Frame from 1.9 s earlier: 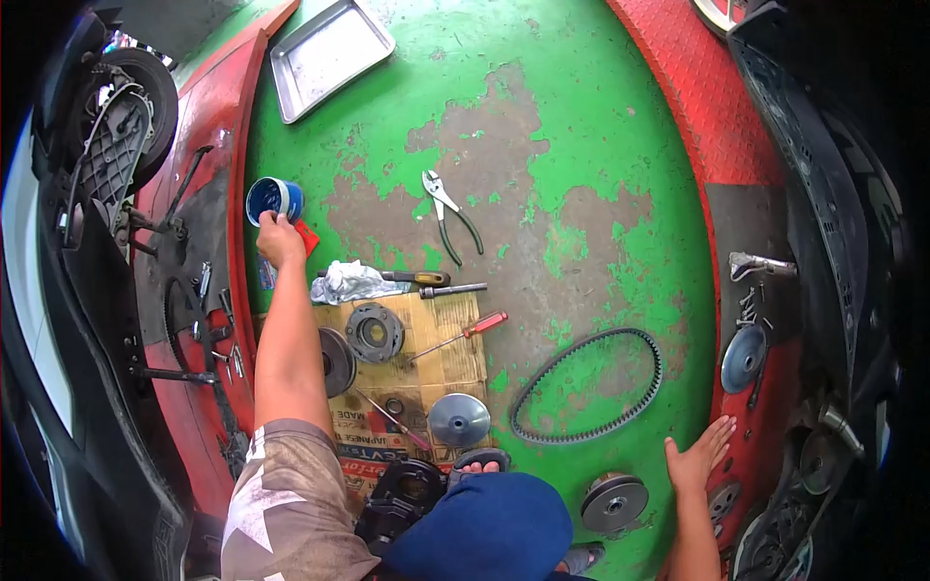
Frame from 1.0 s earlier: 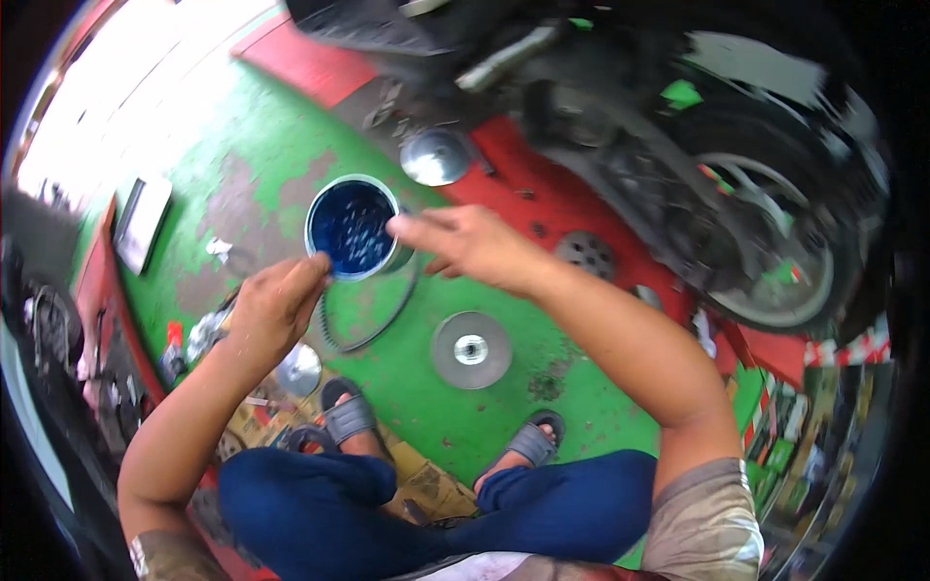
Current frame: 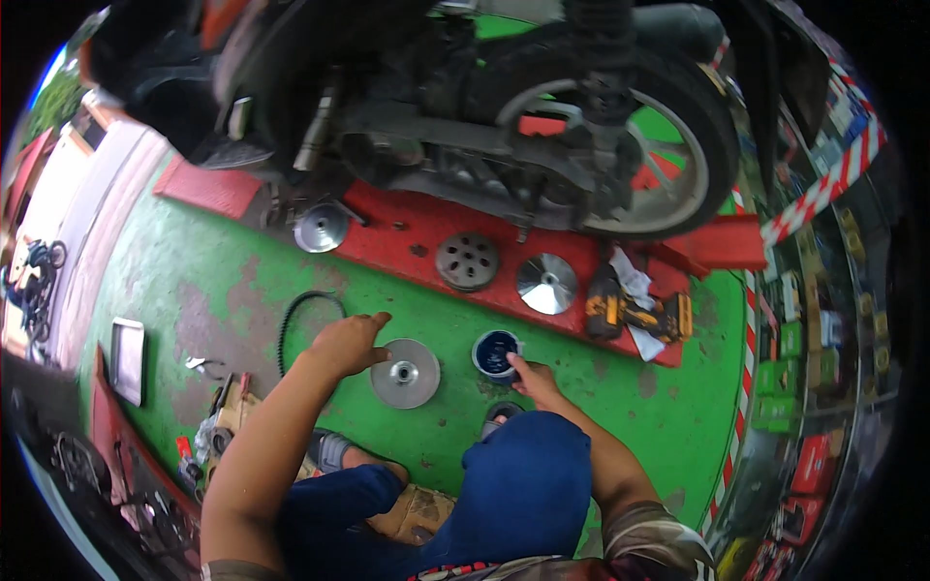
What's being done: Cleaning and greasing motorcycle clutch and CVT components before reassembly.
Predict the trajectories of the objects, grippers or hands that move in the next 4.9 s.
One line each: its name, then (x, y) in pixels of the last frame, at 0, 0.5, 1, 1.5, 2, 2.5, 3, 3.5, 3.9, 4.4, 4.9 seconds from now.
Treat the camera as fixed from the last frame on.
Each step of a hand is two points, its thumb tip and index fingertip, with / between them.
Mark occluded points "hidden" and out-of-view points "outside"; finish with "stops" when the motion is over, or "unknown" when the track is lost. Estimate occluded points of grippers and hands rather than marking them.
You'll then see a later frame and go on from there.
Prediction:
white rag: (635, 293) (630, 288) (682, 274) (602, 278) (544, 311) (546, 210) (484, 134) (454, 138) (494, 139) (490, 207) (471, 246)
left hand: (383, 361)/(381, 316) (377, 317)/(367, 295) (413, 295)/(409, 287) (448, 288)/(511, 298) (560, 318)/(570, 313) (531, 274)/(527, 261) (472, 182)/(436, 155) (450, 177)/(423, 162) (496, 216)/(490, 213) (478, 255)/(437, 210) (458, 275)/(443, 257)
right hand: (510, 355)/(511, 370) (640, 278)/(648, 273) (715, 267)/(702, 270) (599, 309)/(594, 299) (561, 297)/(551, 298) (592, 188)/(553, 189) (513, 143)/(511, 124) (501, 176)/(487, 123) (526, 128)/(524, 115) (531, 177)/(507, 179) (489, 233)/(488, 223)

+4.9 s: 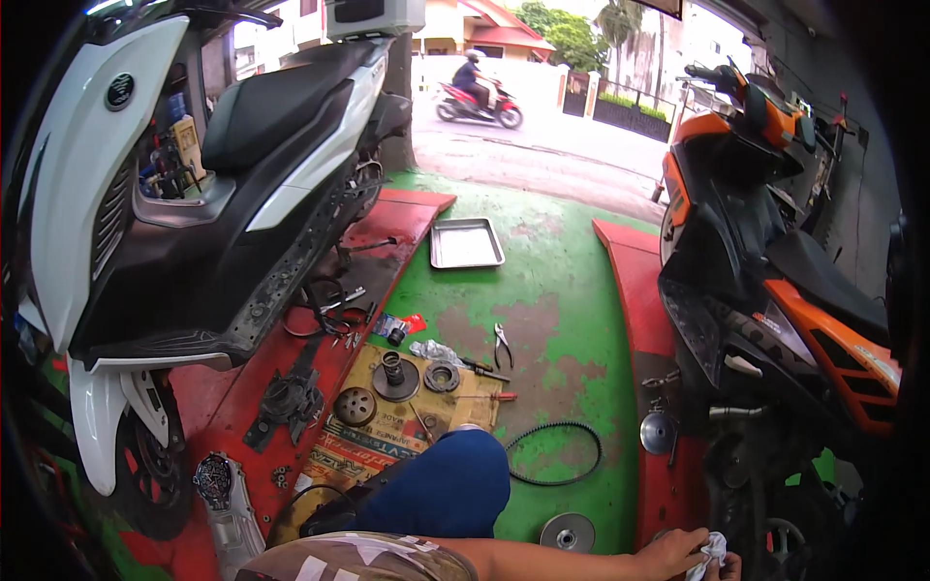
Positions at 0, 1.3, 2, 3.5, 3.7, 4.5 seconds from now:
white rag: (711, 553) (717, 532) (680, 507) (626, 496) (663, 532) (654, 511)
left hand: (703, 558)/(706, 545) (708, 535)/(729, 521) (672, 513)/(685, 502) (609, 510)/(608, 501) (616, 542)/(627, 535) (619, 546)/(629, 536)
right hand: (715, 556)/(716, 552) (671, 491)/(671, 480) (652, 506)/(657, 507) (621, 527)/(630, 495) (649, 535)/(656, 519) (657, 553)/(662, 536)

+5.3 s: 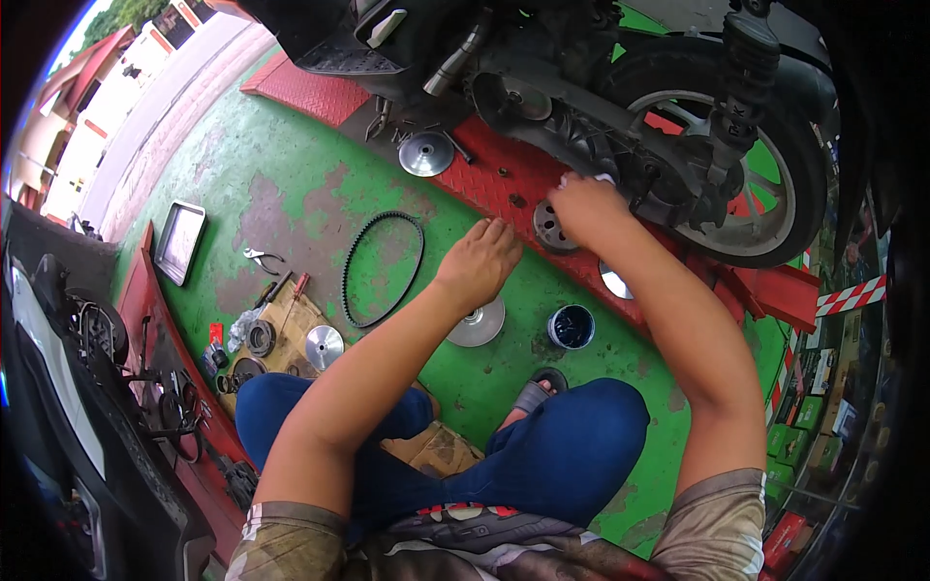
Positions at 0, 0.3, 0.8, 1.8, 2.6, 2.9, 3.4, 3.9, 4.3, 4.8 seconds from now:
white rag: (603, 180) (500, 238) (365, 379) (447, 196) (609, 208) (484, 263) (532, 261) (582, 322) (634, 400) (634, 388)
left hand: (508, 263)/(519, 247) (508, 279)/(515, 262) (454, 243)/(443, 229) (473, 249)/(456, 235) (505, 246)/(511, 239) (474, 215)/(512, 219) (511, 241)/(537, 245) (570, 303)/(567, 299) (429, 239)/(428, 233) (397, 297)/(403, 304)
right hand: (542, 215)/(538, 198) (517, 244)/(514, 235) (441, 354)/(400, 348) (466, 253)/(437, 221) (562, 236)/(552, 213) (528, 287)/(512, 269) (531, 260)/(528, 235) (596, 325)/(588, 313) (629, 411)/(633, 406) (597, 390)/(608, 376)

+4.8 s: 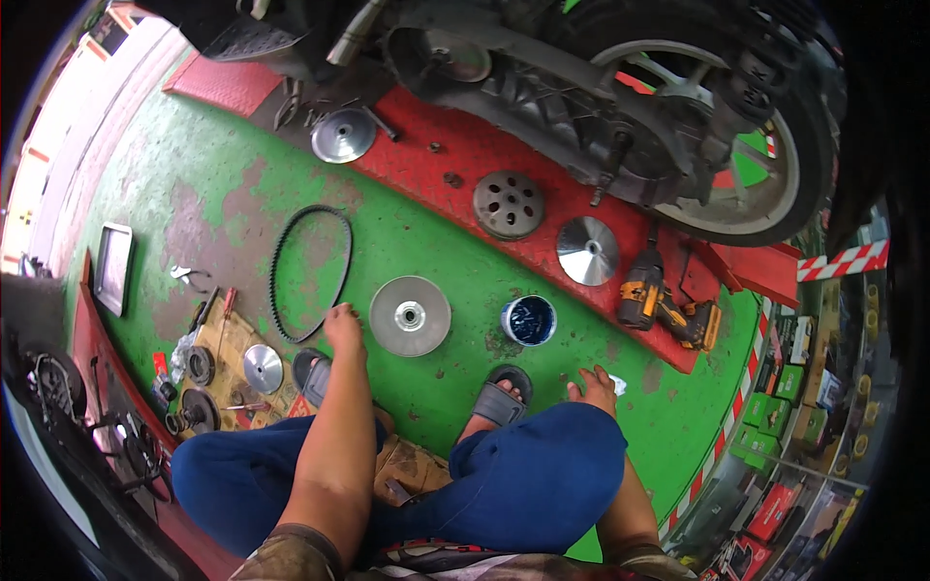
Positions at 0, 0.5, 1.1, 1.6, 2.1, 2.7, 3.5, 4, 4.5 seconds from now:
left hand: (345, 298)/(352, 304) (369, 302)/(381, 311) (376, 295)/(386, 314) (378, 291)/(385, 311) (384, 298)/(385, 315) (378, 277)/(384, 296) (367, 275)/(369, 291) (383, 288)/(383, 305) (383, 295)/(389, 313)
right hand: (573, 387)/(585, 370) (557, 367)/(568, 346) (535, 360)/(549, 333) (527, 356)/(545, 327) (549, 360)/(556, 346) (592, 293)/(591, 274) (559, 362)/(537, 311) (498, 425)/(484, 366) (576, 340)/(584, 279)

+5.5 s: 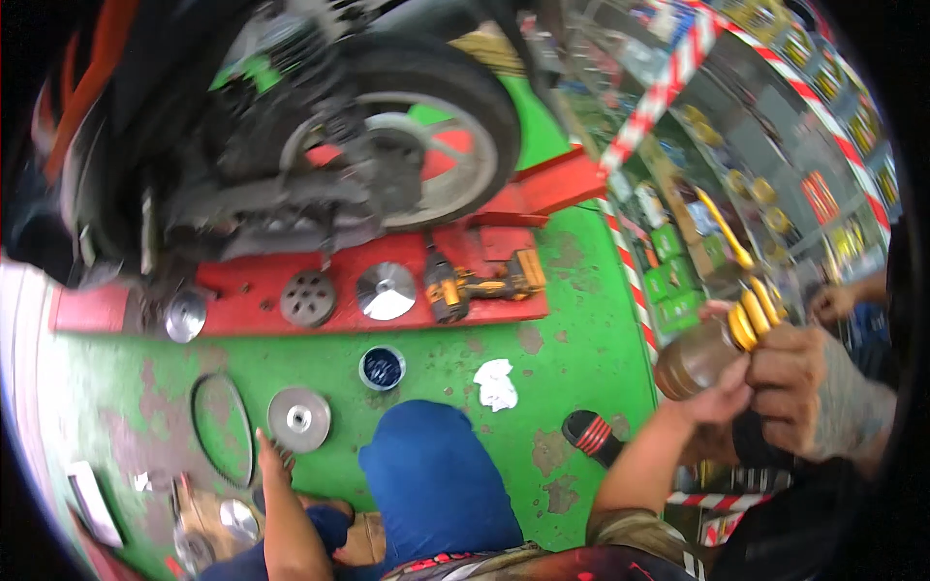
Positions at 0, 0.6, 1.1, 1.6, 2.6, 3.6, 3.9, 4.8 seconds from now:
round metal clutch pulley assembly: (299, 420) (302, 414) (294, 412) (208, 379) (128, 403) (122, 420) (124, 421) (131, 425)
yellow pump oil can: (722, 337) (630, 322) (357, 374) (299, 393) (254, 365) (233, 386) (231, 384) (255, 446)
left hand: (261, 426)/(277, 436) (282, 403)/(292, 421) (290, 396)/(294, 417) (233, 374)/(223, 390) (186, 389)/(173, 394) (130, 430)/(138, 384) (132, 427)/(142, 384) (160, 378)/(171, 398)
right hand: (738, 391)/(752, 321) (656, 331)/(643, 271) (362, 395)/(328, 356) (297, 412)/(268, 380) (250, 394)/(225, 365) (231, 420)/(199, 375) (231, 416)/(200, 378) (254, 431)/(218, 409)

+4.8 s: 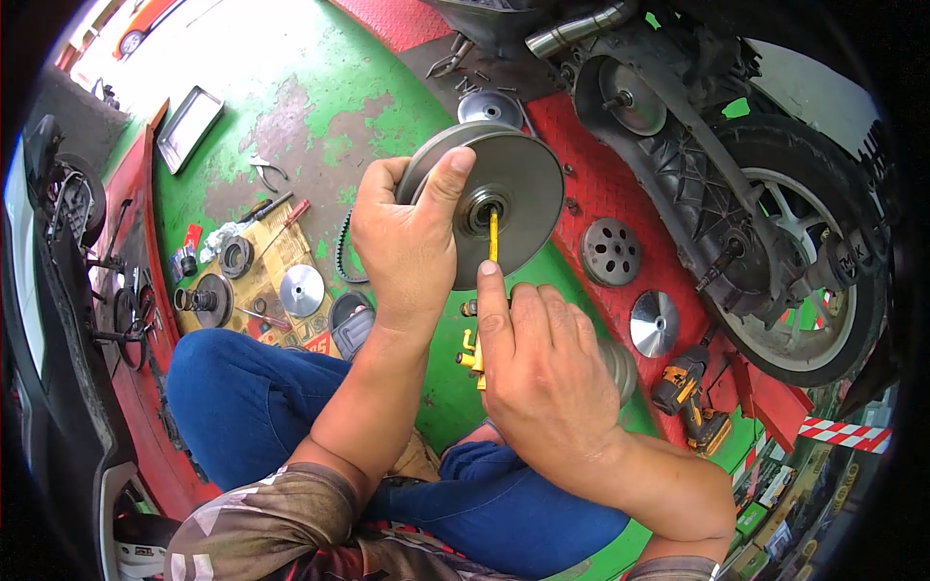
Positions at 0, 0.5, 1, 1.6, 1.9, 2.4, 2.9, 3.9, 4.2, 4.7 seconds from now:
round metal clutch pulley assembly: (487, 206) (484, 200) (480, 195) (469, 192) (470, 193) (469, 188) (479, 195) (483, 205) stops
yellow pump oil can: (487, 353) (490, 344) (496, 346) (558, 322) (568, 308) (572, 320) (536, 285) (526, 255) stops
left hand: (464, 150)/(430, 174) (399, 134)/(447, 149) (386, 134)/(449, 132) (363, 139)/(433, 129) (351, 143)/(428, 124) (345, 139)/(416, 121) (385, 137)/(416, 159) (405, 144)/(434, 169) stops
right hand: (501, 335)/(496, 269) (506, 324)/(494, 259) (508, 330)/(493, 250) (530, 347)/(527, 242) (515, 322)/(533, 223) (530, 347)/(530, 232) (510, 300)/(514, 217) (491, 262)/(499, 220) (487, 264)/(493, 229) (488, 264)/(495, 226)

